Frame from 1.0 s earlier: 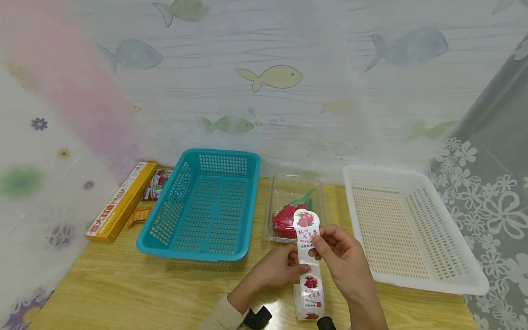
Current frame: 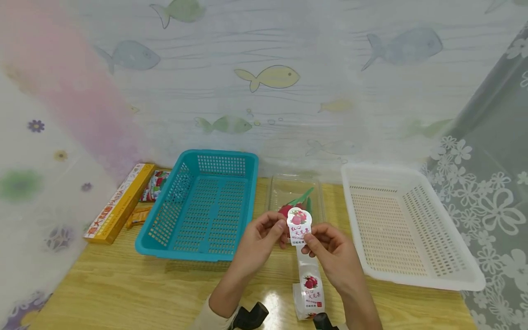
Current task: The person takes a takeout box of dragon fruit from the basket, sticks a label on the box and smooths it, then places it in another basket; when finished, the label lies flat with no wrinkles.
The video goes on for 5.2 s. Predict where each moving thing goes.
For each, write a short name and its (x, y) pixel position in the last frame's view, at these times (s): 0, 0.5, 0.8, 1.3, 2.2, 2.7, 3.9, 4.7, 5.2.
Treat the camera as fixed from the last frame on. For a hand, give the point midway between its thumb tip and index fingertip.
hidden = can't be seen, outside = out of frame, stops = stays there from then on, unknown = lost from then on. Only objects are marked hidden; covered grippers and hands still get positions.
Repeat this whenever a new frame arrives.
dragon fruit label sticker: (299, 226) (297, 224) (297, 223) (299, 222) (296, 197) stops
left hand: (286, 223) (287, 223) (288, 222) (290, 218) (287, 195) (286, 193) (286, 197) stops
right hand: (303, 236) (301, 233) (300, 226) (303, 224) (299, 198) (300, 196) (301, 200) stops

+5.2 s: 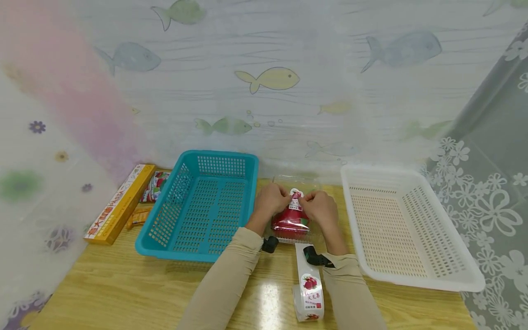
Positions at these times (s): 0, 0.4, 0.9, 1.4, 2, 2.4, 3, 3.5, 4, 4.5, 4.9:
left hand: (285, 200) (288, 200) (288, 202) (287, 205) (285, 208) (282, 218) (279, 218) (277, 218) (277, 218) (280, 221) (283, 222)
right hand: (299, 201) (302, 202) (303, 203) (300, 209) (304, 212) (310, 220) (311, 222) (308, 223) (308, 222) (310, 223) (315, 222)

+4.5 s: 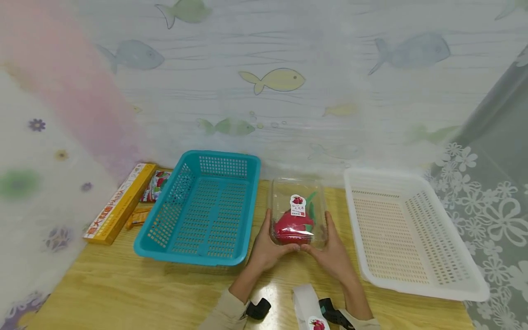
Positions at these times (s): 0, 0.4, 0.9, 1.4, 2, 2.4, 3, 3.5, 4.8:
dragon fruit label sticker: (298, 205) (302, 204) (313, 202) (336, 199) (369, 198) (391, 198) (404, 202) (406, 200) (404, 204)
clear takeout box of dragon fruit: (298, 213) (302, 210) (312, 210) (335, 210) (368, 210) (388, 209) (401, 213) (403, 211) (400, 215)
left hand: (281, 224) (284, 225) (293, 224) (315, 223) (346, 223) (366, 223) (377, 226) (380, 224) (383, 225)
right hand: (312, 227) (317, 225) (329, 224) (353, 222) (388, 225) (409, 226) (422, 229) (423, 225) (413, 227)

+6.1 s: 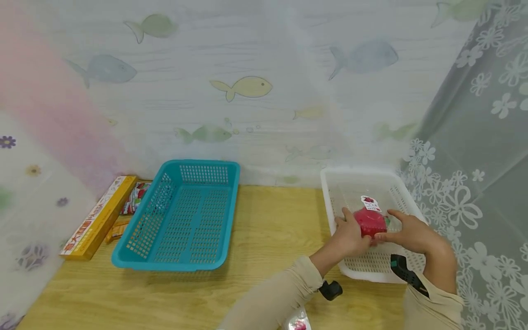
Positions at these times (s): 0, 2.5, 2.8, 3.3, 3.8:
left hand: (354, 222) (357, 234) stops

